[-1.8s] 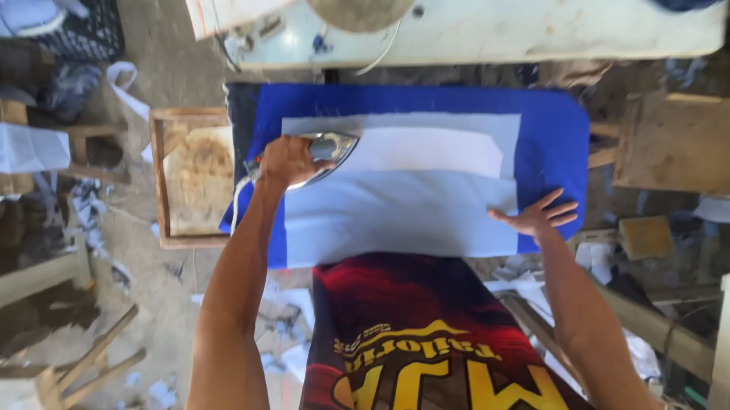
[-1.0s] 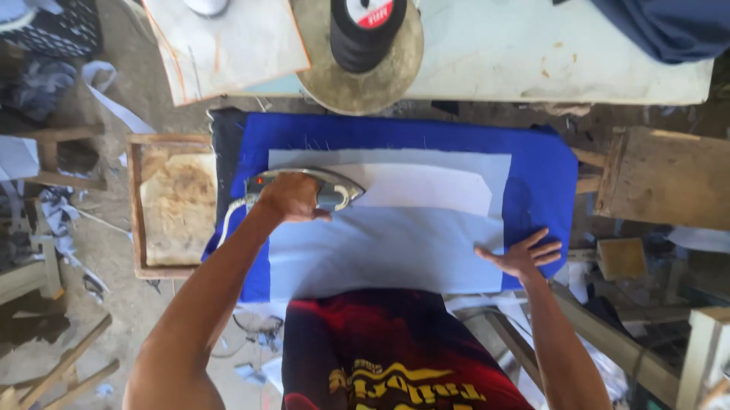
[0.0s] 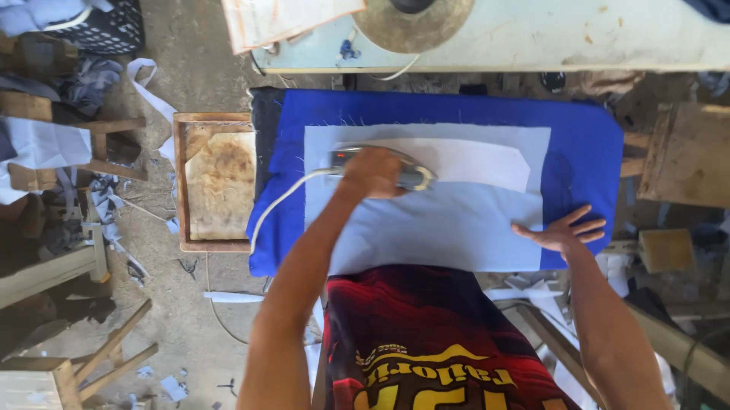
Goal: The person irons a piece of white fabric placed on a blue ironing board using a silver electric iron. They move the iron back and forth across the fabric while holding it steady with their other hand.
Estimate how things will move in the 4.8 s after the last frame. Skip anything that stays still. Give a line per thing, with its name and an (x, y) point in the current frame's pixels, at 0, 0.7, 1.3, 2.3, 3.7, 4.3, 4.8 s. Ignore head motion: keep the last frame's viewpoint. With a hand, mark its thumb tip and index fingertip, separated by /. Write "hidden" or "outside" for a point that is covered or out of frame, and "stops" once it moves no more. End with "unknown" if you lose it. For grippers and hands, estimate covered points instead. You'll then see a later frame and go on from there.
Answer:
silver electric iron: (382, 170) (371, 165) (418, 164) (500, 174) (440, 170) (453, 167) (483, 171)
left hand: (405, 192)/(388, 180) (391, 188)/(376, 176) (433, 186)/(423, 178) (514, 189)/(505, 189) (458, 196)/(440, 185) (473, 196)/(454, 180) (500, 198)/(482, 186)
right hand: (511, 228)/(592, 208) (507, 225)/(587, 206) (513, 217)/(588, 206) (519, 215)/(593, 206) (544, 200)/(592, 206) (574, 217)/(610, 220) (572, 217)/(611, 220)

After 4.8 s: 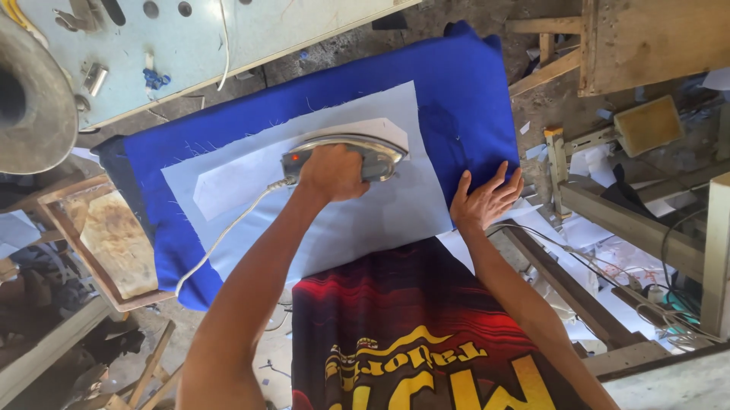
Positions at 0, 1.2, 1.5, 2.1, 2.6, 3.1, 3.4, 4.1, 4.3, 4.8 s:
silver electric iron: (344, 159) (364, 151) (372, 134) (362, 142) (348, 159) (359, 132) (354, 128) (267, 168) (282, 161) (354, 133)
left hand: (368, 185)/(352, 174) (390, 176)/(372, 165) (397, 162)/(379, 149) (388, 166)/(374, 146) (370, 187)/(357, 171) (383, 153)/(368, 138) (380, 140)/(361, 130) (295, 183)/(275, 173) (311, 177)/(291, 167) (387, 149)/(370, 135)

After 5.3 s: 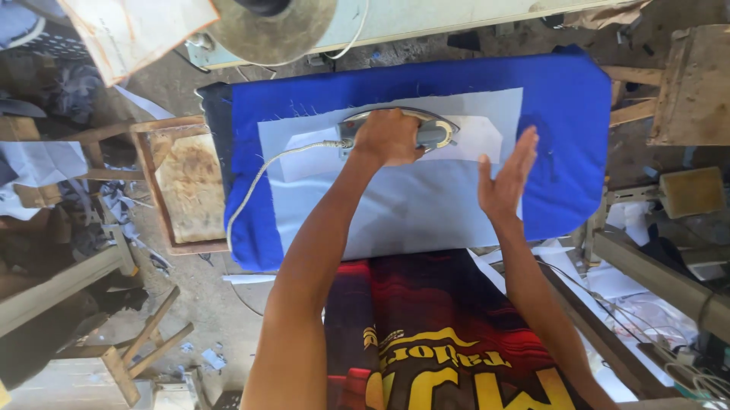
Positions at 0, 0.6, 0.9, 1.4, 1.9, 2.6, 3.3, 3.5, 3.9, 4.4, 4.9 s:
silver electric iron: (398, 131) (297, 144) (275, 147) (316, 139) (374, 132) (265, 154) (296, 144) (310, 139) (357, 129) (422, 122) (406, 120)
left hand: (426, 150)/(410, 138) (318, 159)/(307, 146) (295, 162)/(280, 145) (342, 154)/(324, 138) (404, 146)/(385, 132) (285, 165)/(265, 157) (317, 154)/(296, 145) (334, 152)/(313, 141) (384, 149)/(361, 135) (455, 140)/(430, 126) (427, 144)/(409, 126)
right hand: (480, 154)/(531, 130) (424, 146)/(463, 113) (424, 147)/(466, 112) (426, 148)/(467, 112) (463, 144)/(487, 116) (586, 169)/(619, 174) (578, 170)/(610, 171) stops

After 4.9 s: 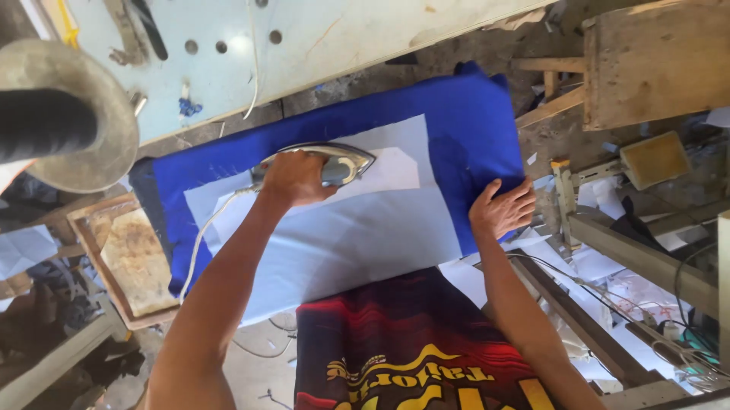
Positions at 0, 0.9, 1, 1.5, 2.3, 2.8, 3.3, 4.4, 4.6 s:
silver electric iron: (314, 169) (339, 167) (319, 176) (237, 199) (229, 198) (274, 189) (219, 223) (262, 217) (292, 209)
left hand: (337, 188)/(321, 172) (365, 180)/(355, 166) (343, 189)/(333, 173) (258, 210)/(244, 197) (260, 206)/(240, 195) (303, 191)/(289, 183) (241, 233)/(231, 219) (291, 231)/(277, 220) (324, 224)/(310, 212)
right hand: (496, 182)/(529, 179) (505, 179)/(537, 180) (505, 180)/(533, 180) (503, 181)/(531, 180) (498, 179)/(528, 178) (508, 174)/(536, 171) (345, 234)/(346, 217) (339, 308)/(336, 297) (343, 304)/(339, 291)

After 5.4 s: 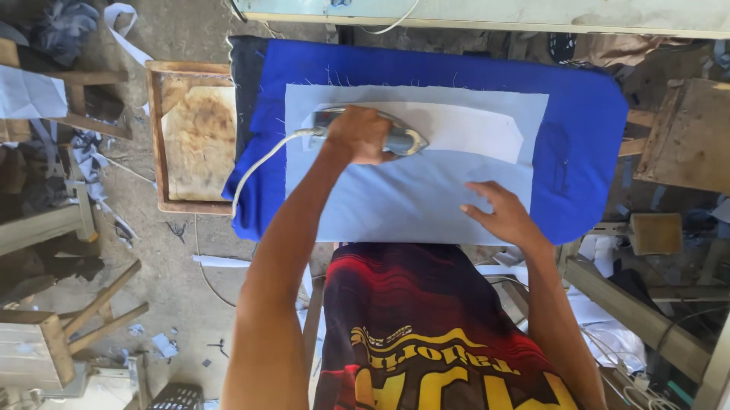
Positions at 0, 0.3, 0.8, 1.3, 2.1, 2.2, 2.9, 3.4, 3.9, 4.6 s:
silver electric iron: (370, 132) (323, 130) (348, 128) (405, 126) (486, 137) (493, 139) (475, 135) (504, 132) (487, 129) (496, 110)
left hand: (393, 159)/(381, 140) (343, 152)/(329, 134) (374, 152)/(352, 135) (427, 154)/(405, 140) (502, 165)/(487, 153) (511, 168)/(496, 157) (487, 165)/(469, 155) (522, 159)/(503, 150) (499, 159)/(482, 148) (516, 134)/(496, 120)
right hand: (465, 210)/(465, 185) (450, 193)/(472, 147) (426, 180)/(444, 141) (557, 180)/(597, 169) (566, 175)/(604, 169) (566, 175)/(604, 170) (562, 176)/(603, 169) (563, 177)/(604, 170) (563, 176)/(604, 168) (558, 179)/(600, 171)

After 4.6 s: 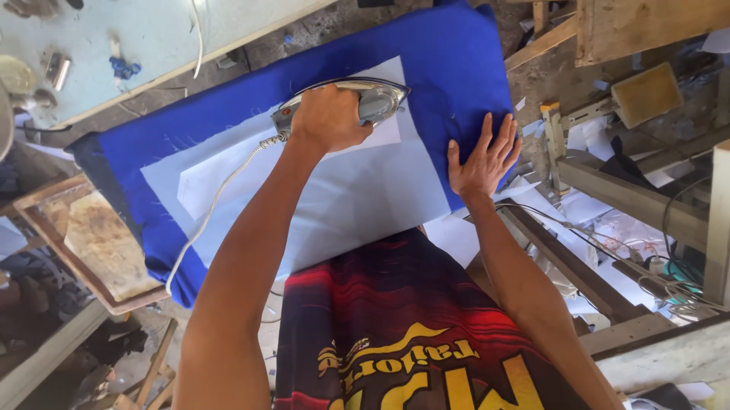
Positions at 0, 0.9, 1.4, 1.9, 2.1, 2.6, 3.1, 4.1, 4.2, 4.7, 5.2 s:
silver electric iron: (340, 108) (349, 140) (377, 128) (310, 145) (277, 157) (188, 196) (185, 192) (217, 169) (201, 178) (148, 209) (185, 182)
left hand: (370, 126)/(350, 115) (377, 169)/(357, 154) (403, 145)/(391, 134) (341, 160)/(326, 150) (308, 171)/(291, 159) (215, 211)/(201, 192) (213, 200)/(196, 190) (244, 177)/(233, 165) (227, 185)/(216, 177) (176, 216)/(160, 207) (216, 190)/(199, 183)
right hand: (449, 141)/(489, 115) (451, 138)/(491, 113) (453, 145)/(490, 117) (405, 134)/(436, 102) (343, 139)/(358, 99) (334, 143)/(349, 102) (334, 144)/(349, 102) (421, 148)/(479, 119) stops

